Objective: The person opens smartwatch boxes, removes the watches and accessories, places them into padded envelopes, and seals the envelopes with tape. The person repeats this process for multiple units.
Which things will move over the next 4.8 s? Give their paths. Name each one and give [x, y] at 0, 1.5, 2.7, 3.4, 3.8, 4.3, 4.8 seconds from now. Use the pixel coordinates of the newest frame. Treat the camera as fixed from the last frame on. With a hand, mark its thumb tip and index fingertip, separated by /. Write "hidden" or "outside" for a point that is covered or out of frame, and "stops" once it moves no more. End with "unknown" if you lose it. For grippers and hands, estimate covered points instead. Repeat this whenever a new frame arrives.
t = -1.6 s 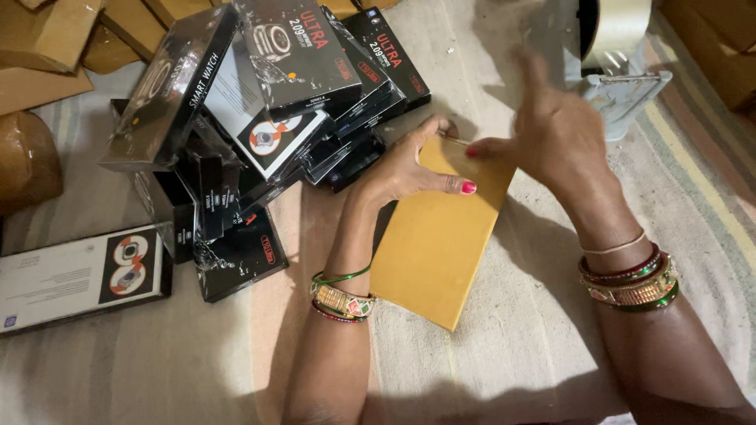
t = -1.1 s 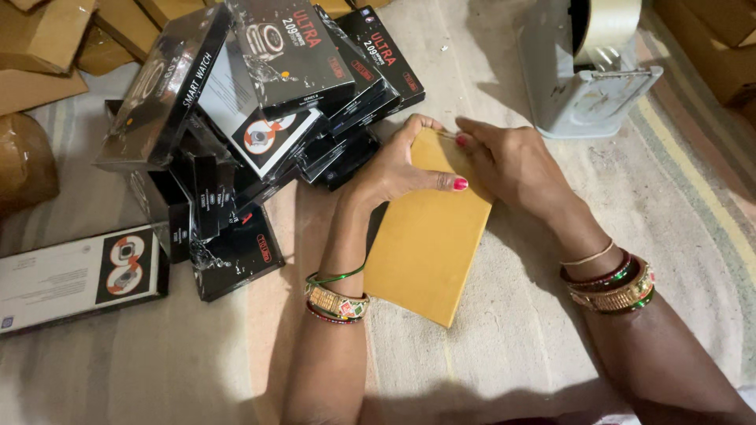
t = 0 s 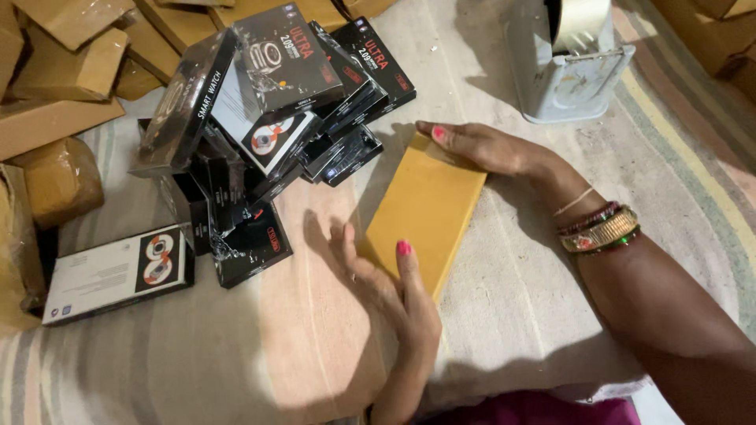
yellow cardboard mailer box: [426, 215] [406, 155] [439, 177] [441, 180] [579, 154] hidden hidden
left hand: [401, 243]/[348, 225] [353, 235]/[308, 205] [427, 201]/[358, 175] [402, 198]/[350, 172] [358, 203]/[350, 175] [381, 199]/[376, 179] [389, 197]/[376, 178]
right hand: [443, 133]/[433, 127] [500, 109]/[476, 91] [475, 142]/[492, 103] [492, 228]/[468, 130] [588, 250]/[638, 162] unknown

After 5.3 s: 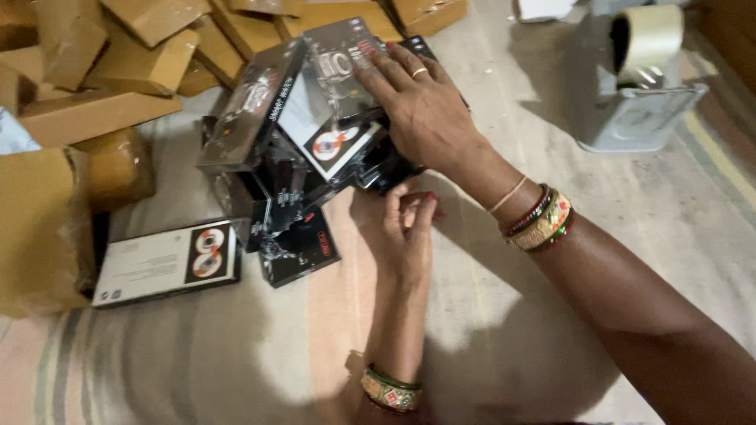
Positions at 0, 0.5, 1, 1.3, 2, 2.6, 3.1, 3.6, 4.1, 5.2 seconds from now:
black Ultra smartwatch box: [352, 68] [537, 58] [514, 224] [504, 225] [524, 199] [520, 202] [519, 207] [520, 192] [551, 125] [567, 185]
yellow cardboard mailer box with tape patch: [266, 6] [266, 6] [266, 6] [266, 6] [266, 6] outside outside [354, 120] [405, 260] [395, 272]
left hand: [430, 201]/[418, 182] [432, 201]/[424, 187] [422, 192]/[411, 176] [437, 209]/[417, 189] [422, 202]/[396, 182] [317, 2]/outside outside [302, 172]/[290, 154] [367, 279]/[327, 256] [494, 235]/[462, 198]
right hand: [395, 108]/[367, 66] [589, 31]/[596, 30] [508, 197]/[508, 137] [526, 280]/[489, 177] [527, 225]/[521, 124] [530, 217]/[511, 163] [527, 217]/[502, 169] [560, 246]/[515, 156] [579, 200]/[580, 101] [619, 232]/[586, 144]

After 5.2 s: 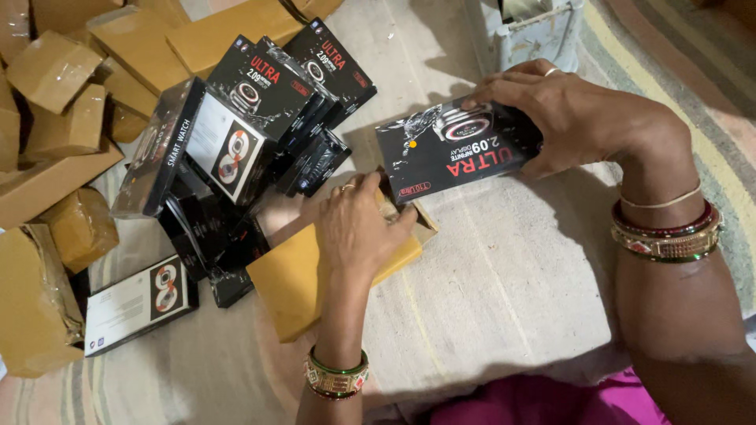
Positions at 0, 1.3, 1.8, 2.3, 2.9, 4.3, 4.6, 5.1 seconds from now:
black Ultra smartwatch box: [458, 144] [453, 164] [448, 181] [399, 129] [412, 98] hidden hidden hidden
yellow cardboard mailer box with tape patch: [331, 266] [330, 264] [332, 263] [363, 228] [379, 185] [363, 202] [360, 207] [367, 209]
left hand: [412, 208]/[376, 179] [439, 231]/[368, 160] [417, 270]/[376, 154] [439, 179]/[326, 81] [395, 155]/[390, 124] [371, 140]/[357, 121] [376, 139]/[361, 122] [377, 141]/[365, 120]
right hand: [527, 177]/[470, 95] [530, 176]/[439, 138] [517, 194]/[430, 155] [436, 156]/[383, 95] [442, 95]/[426, 88] [417, 115]/[397, 90] [418, 124]/[412, 76] [446, 89]/[434, 102]

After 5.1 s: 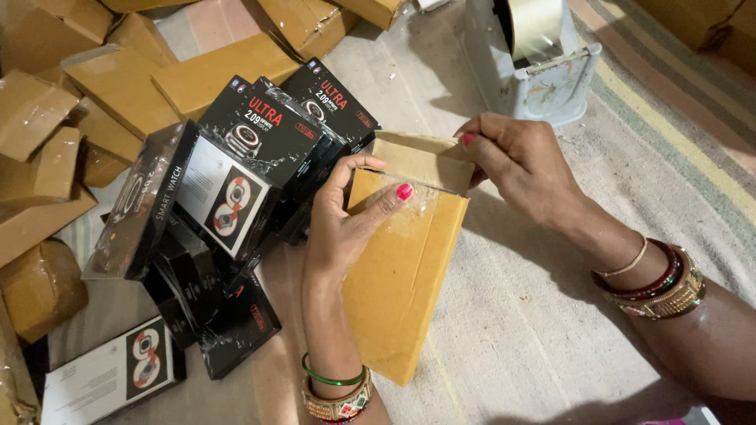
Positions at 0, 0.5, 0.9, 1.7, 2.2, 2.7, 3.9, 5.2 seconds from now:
left hand: [403, 193]/[387, 170] [403, 192]/[384, 170] [402, 190]/[383, 170] [400, 198]/[362, 158] [408, 206]/[374, 172] [414, 208]/[400, 171] [428, 210]/[418, 171] [438, 218]/[418, 171]
right hand: [471, 139]/[457, 151] [459, 155]/[450, 149] [460, 148]/[457, 147] [445, 175]/[436, 170] [442, 176]/[434, 167] [446, 188]/[431, 180] [579, 39]/[584, 35] [463, 169]/[459, 166]

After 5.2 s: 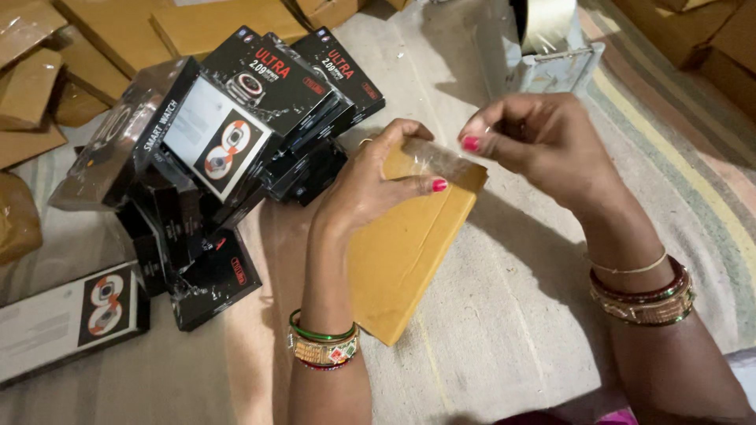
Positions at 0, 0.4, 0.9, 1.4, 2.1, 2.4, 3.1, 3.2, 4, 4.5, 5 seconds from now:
yellow cardboard mailer box with tape patch: [408, 240] [407, 241] [398, 240] [405, 237] [397, 220] [394, 243] [390, 229] [389, 227] [384, 230] [426, 231] [436, 217]
left hand: [441, 186]/[427, 139] [445, 191]/[434, 138] [434, 188]/[425, 125] [435, 197]/[402, 144] [366, 275]/[309, 261] [300, 283]/[308, 237] [395, 246]/[336, 220] [392, 245]/[336, 220] [364, 296]/[299, 264] [353, 275]/[339, 248] [330, 238]/[318, 220]
right hand: [474, 138]/[471, 135] [452, 151]/[480, 76] [444, 160]/[435, 130] [444, 161]/[438, 148] [444, 166]/[435, 116] [545, 74]/[483, 100] [400, 204]/[381, 156] [409, 188]/[398, 142] [422, 182]/[424, 143] [503, 101]/[464, 133] [479, 113]/[456, 111]

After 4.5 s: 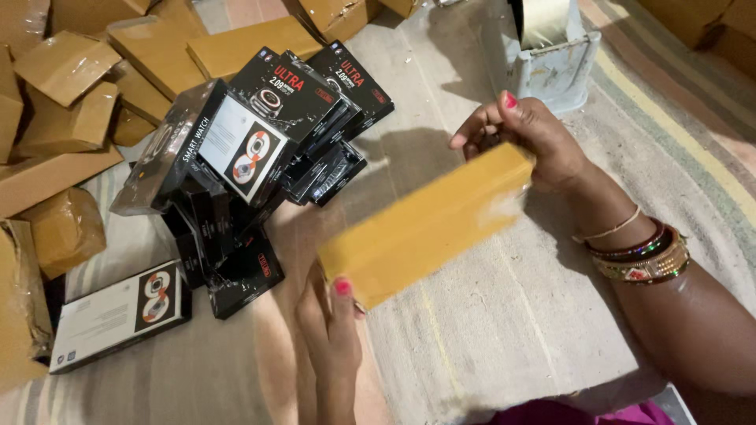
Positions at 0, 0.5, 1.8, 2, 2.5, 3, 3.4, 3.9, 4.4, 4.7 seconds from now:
yellow cardboard mailer box with tape patch: [425, 227] [439, 216] outside outside hidden hidden hidden hidden hidden hidden
black Ultra smartwatch box with white back: [239, 144] [239, 144] [239, 144] [239, 144] [239, 144] [241, 147] [242, 139] [383, 160] [419, 195] [431, 171]
left hand: [360, 269]/[351, 248] [340, 237]/[332, 223] [294, 238]/[301, 205] [299, 238]/[297, 207] [311, 227]/[316, 204] [307, 174]/[250, 134] [275, 152]/[238, 127] [318, 146]/[324, 148] [349, 163]/[342, 183] [345, 158]/[346, 159]
right hand: [492, 105]/[461, 136] [472, 117]/[455, 117] [737, 89]/outside outside [434, 128]/[434, 95] [414, 136]/[412, 125] [424, 130]/[421, 117] [474, 33]/[458, 44] [444, 247]/[391, 168] [456, 217]/[417, 130]

